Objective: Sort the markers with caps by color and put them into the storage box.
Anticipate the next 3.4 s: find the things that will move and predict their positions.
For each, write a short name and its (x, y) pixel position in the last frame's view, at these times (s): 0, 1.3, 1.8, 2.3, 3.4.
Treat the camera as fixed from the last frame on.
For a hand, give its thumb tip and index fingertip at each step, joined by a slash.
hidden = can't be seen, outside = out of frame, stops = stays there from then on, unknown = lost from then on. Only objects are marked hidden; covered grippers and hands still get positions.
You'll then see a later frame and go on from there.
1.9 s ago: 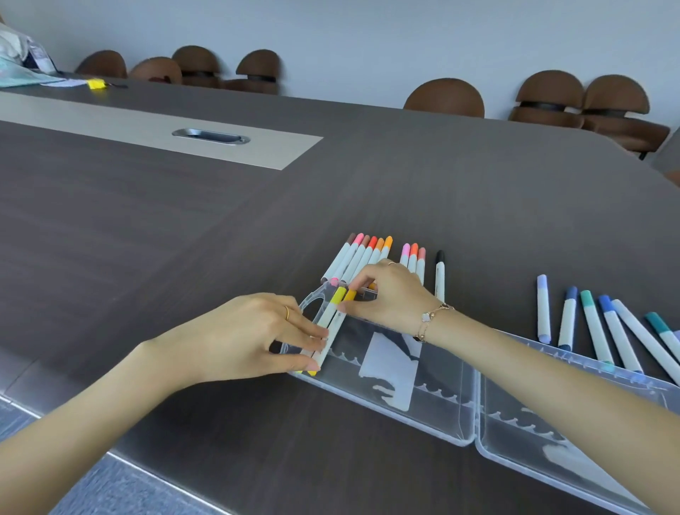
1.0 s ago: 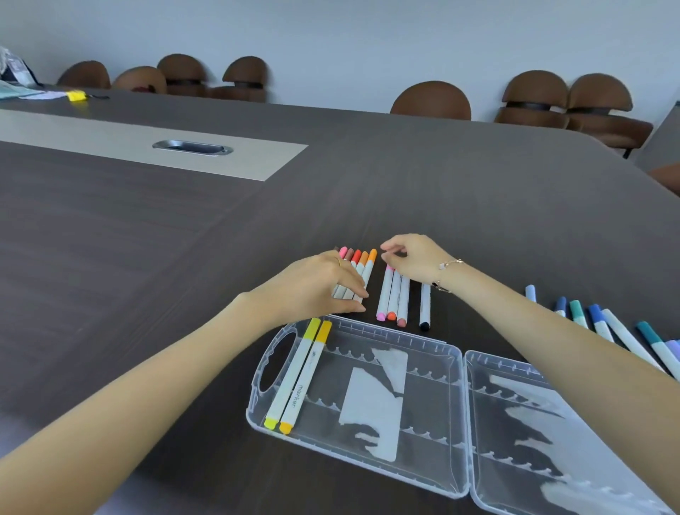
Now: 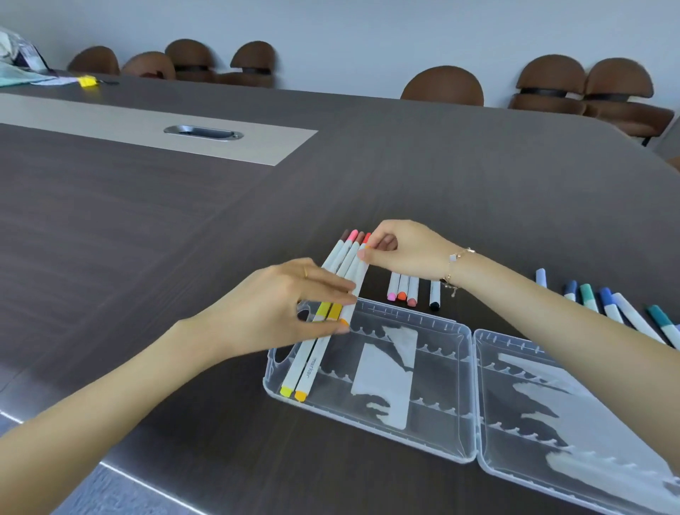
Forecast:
orange capped marker: (356, 284) (335, 346) (334, 351) stops
ochre capped marker: (352, 270) (352, 270) (369, 251) (379, 256) (346, 366)
left hand: (345, 328)/(356, 300) (329, 381)/(340, 362) (357, 285)/(368, 271) (370, 287)/(380, 271) (346, 392)/(348, 371)
right hand: (356, 251)/(367, 255) (341, 302)/(350, 303) (390, 237)/(376, 231) (381, 227)/(379, 236) (341, 316)/(349, 294)

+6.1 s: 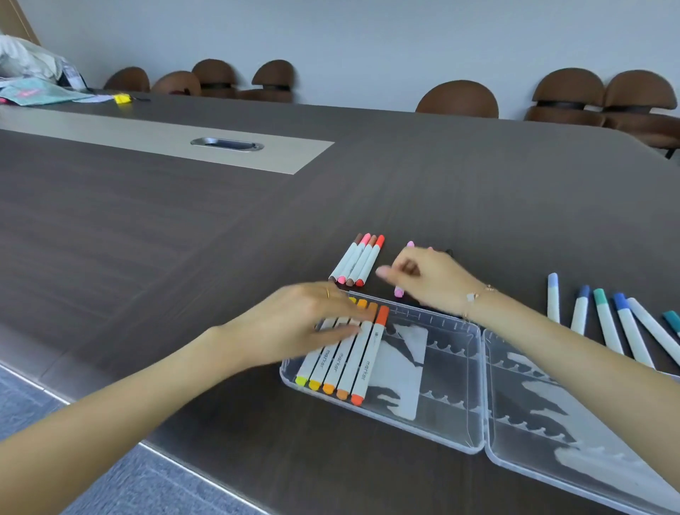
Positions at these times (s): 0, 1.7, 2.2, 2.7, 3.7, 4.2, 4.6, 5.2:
red capped marker: (371, 260) (388, 354) (389, 358) (397, 347) stops
light pink capped marker: (404, 270) (404, 270) (404, 270) (404, 270) (409, 267) (406, 351) (403, 364) (415, 353)
right hand: (376, 273)/(395, 281) (383, 317)/(393, 309) (382, 324)/(390, 307) (409, 278)/(410, 285) (408, 235)/(411, 246) (395, 315)/(407, 311) (392, 330)/(404, 312) unknown

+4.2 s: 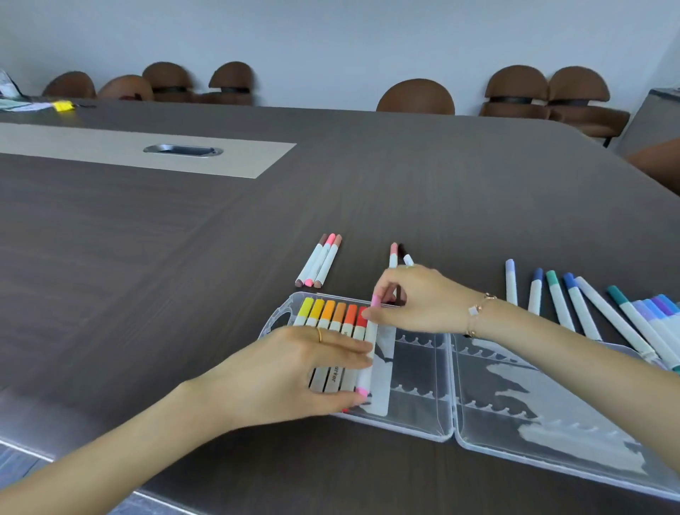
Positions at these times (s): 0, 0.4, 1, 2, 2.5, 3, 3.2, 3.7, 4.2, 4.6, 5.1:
hot pink capped marker: (321, 260) (321, 260) (321, 260) (358, 256) (383, 357) (385, 370) (385, 367) (385, 353) stops
dusty rose capped marker: (393, 260) (393, 260) (393, 260) (393, 260) (393, 260) (393, 260) (393, 260) (393, 260) (398, 260) (412, 309) (406, 369)
left hand: (366, 396)/(376, 356) (372, 397)/(378, 363) (346, 338)/(355, 328) (361, 292)/(370, 267) (385, 397)/(394, 362) (379, 408)/(388, 375) (375, 403)/(385, 369) (378, 285)/(392, 280) (395, 295)/(400, 281) (402, 351)/(409, 326) (397, 409)/(409, 378)
right hand: (361, 311)/(374, 305) (359, 326)/(371, 307) unknown

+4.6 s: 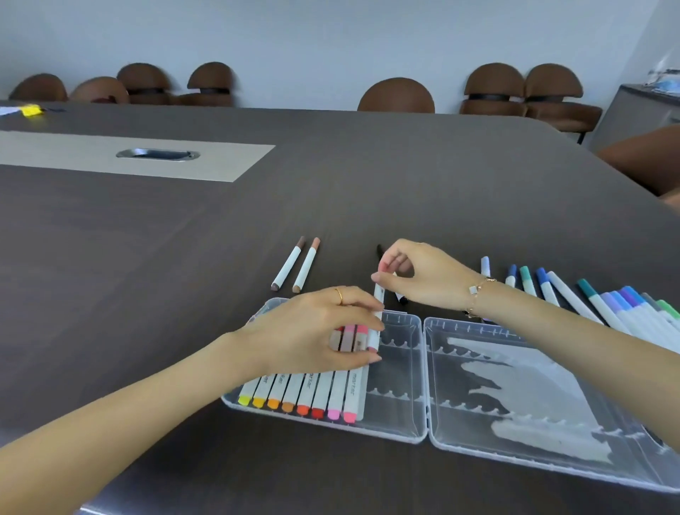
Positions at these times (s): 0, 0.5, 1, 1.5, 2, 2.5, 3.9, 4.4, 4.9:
dusty rose capped marker: (376, 313) (371, 370) (368, 369) (366, 370) (365, 361) stops
dark brown capped marker: (288, 263) (288, 263) (288, 263) (288, 263) (288, 263) (288, 263) (384, 361) (384, 371) (382, 372)
left hand: (376, 353)/(383, 328) (371, 412)/(384, 379) (369, 410)/(373, 378) (365, 389)/(377, 375) unknown
right hand: (373, 275)/(380, 271) (360, 322)/(373, 319) (357, 330)/(375, 311) (357, 333)/(376, 311) (363, 320)/(373, 313) (348, 263)/(353, 263) (373, 317)/(382, 308) (369, 335)/(375, 311) (379, 274)/(391, 290)

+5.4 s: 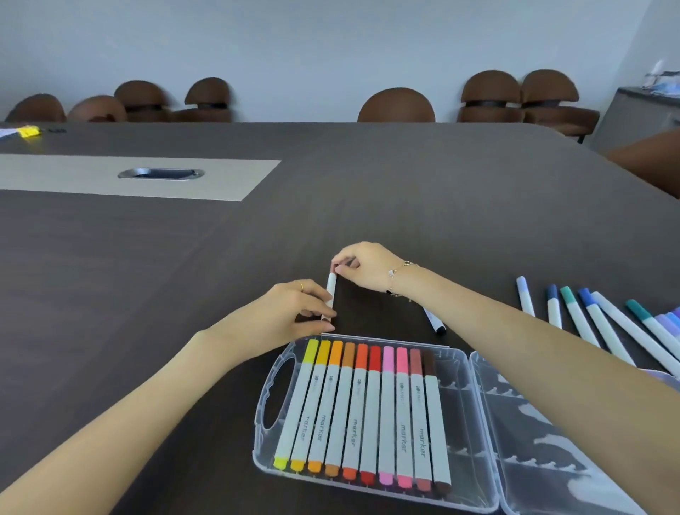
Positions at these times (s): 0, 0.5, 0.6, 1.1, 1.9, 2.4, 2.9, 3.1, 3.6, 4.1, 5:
light brown capped marker: (330, 292) (357, 287) (384, 301) (467, 441) (477, 420) stops
black capped marker: (432, 319) (432, 319) (432, 319) (432, 319) (432, 319) (441, 301) (470, 387) (482, 418) (474, 422) (464, 423) (464, 423)
left hand: (329, 325)/(339, 313) (347, 322)/(360, 306) (376, 340)/(388, 320) (486, 496)/(488, 445) (442, 320)/(453, 307) (452, 326)/(450, 309) (472, 437)/(486, 416) (490, 477)/(504, 447) (504, 510)/(508, 472) (550, 483)/(514, 456) (540, 279)/(523, 269)
right hand: (339, 264)/(333, 262) (357, 254)/(351, 249) (377, 265)/(370, 255) (440, 377)/(428, 341) (447, 276)/(441, 270) (411, 268)/(414, 272) (444, 327)/(452, 322) (453, 355)/(455, 347) (454, 373)/(451, 350) (488, 364)/(478, 338) (557, 305)/(564, 321)

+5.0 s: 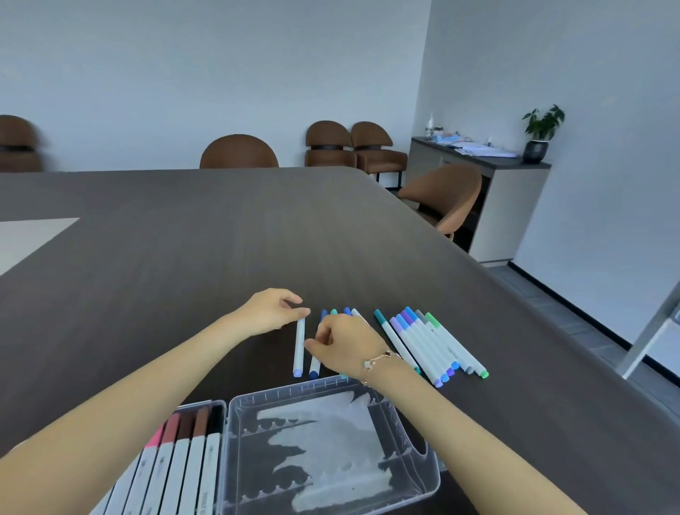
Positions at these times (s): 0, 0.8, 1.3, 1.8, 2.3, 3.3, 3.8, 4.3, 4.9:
pale blue capped marker: (300, 345) (291, 356) (270, 345) (227, 476) (230, 488) (235, 482) stops
lavender capped marker: (415, 351) (415, 351) (415, 351) hidden hidden (410, 353) (336, 374) (260, 469) (256, 475)
left hand: (309, 310)/(303, 302) (309, 320)/(303, 317) (285, 300)/(287, 298) (247, 383)/(239, 387) (249, 413)/(240, 398) (387, 315)/(388, 314) (341, 322)/(333, 320) (278, 410)/(274, 401) (264, 405)/(250, 402)
right hand: (308, 333)/(318, 344) (304, 335)/(321, 344) (267, 343)/(283, 366) (220, 461)/(245, 487) (212, 493)/(252, 490) (410, 344)/(430, 355) (331, 365)/(362, 367) (240, 456)/(264, 477) (243, 456)/(266, 470)

